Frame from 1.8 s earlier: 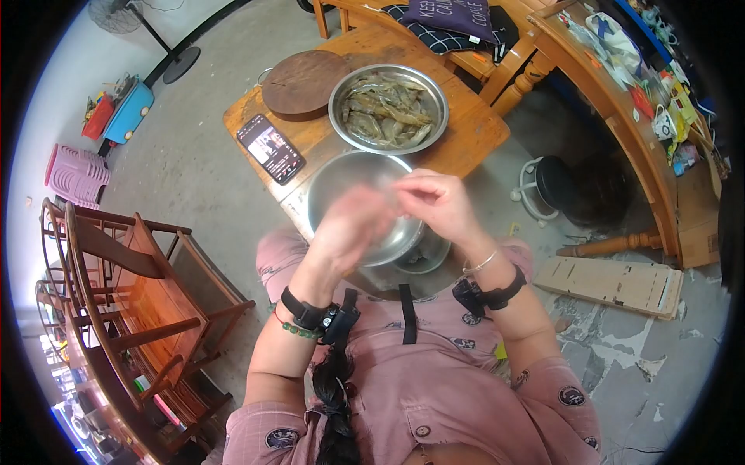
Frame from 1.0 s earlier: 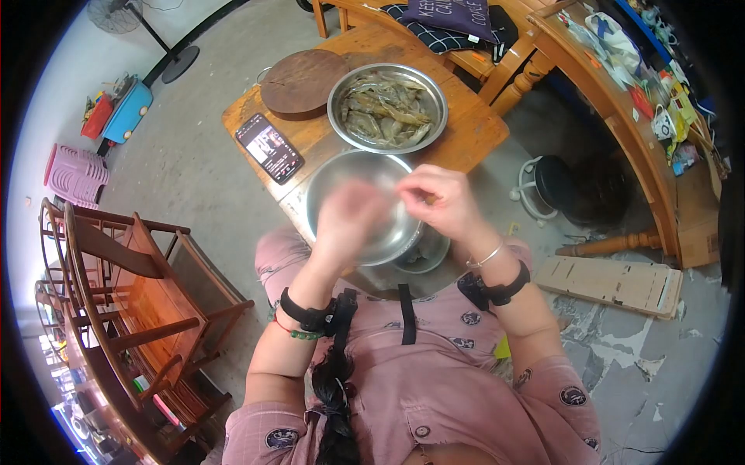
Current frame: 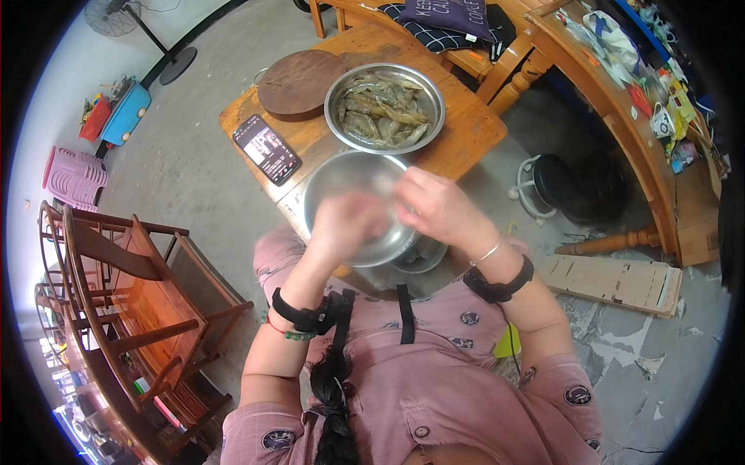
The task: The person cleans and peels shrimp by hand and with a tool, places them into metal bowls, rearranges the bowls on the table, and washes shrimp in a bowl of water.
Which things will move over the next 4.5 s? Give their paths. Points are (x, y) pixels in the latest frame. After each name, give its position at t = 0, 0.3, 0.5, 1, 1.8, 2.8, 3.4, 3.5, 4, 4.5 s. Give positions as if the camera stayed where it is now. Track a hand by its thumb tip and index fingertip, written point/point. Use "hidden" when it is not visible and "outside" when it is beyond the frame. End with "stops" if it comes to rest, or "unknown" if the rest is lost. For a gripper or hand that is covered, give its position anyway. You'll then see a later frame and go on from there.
right hand: (401, 204)/(401, 192) (398, 211)/(404, 204) (398, 213)/(404, 205) (397, 213)/(389, 195) (391, 214)/(390, 191) (391, 206)/(382, 191) (390, 215)/(397, 209) (391, 214)/(393, 206) (398, 210)/(390, 197) (394, 211)/(395, 203)

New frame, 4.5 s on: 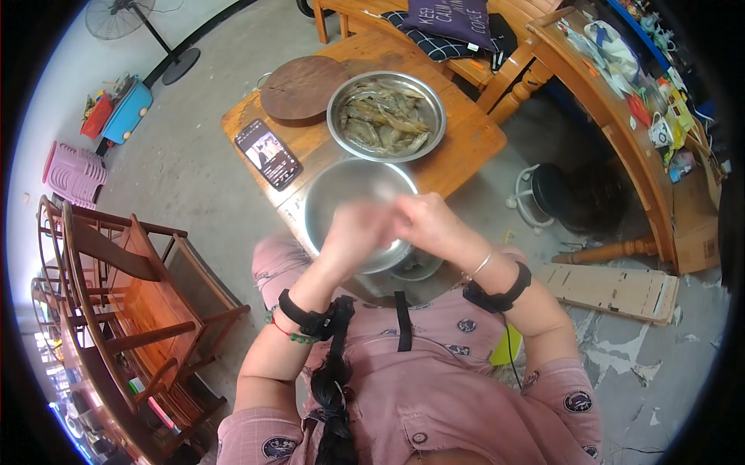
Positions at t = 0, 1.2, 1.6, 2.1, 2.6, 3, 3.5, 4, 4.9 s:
raw grey shrimp: (390, 209) (391, 209) (392, 210) (389, 220) (391, 229) (392, 222) (395, 217) (395, 207) (403, 198)
right hand: (395, 219)/(396, 211) (398, 217)/(397, 207) (400, 216)/(398, 206) (406, 222)/(399, 211) (404, 233)/(396, 222) (407, 221)/(399, 214) (396, 222)/(389, 216) (391, 209)/(388, 195) (402, 203)/(392, 193)

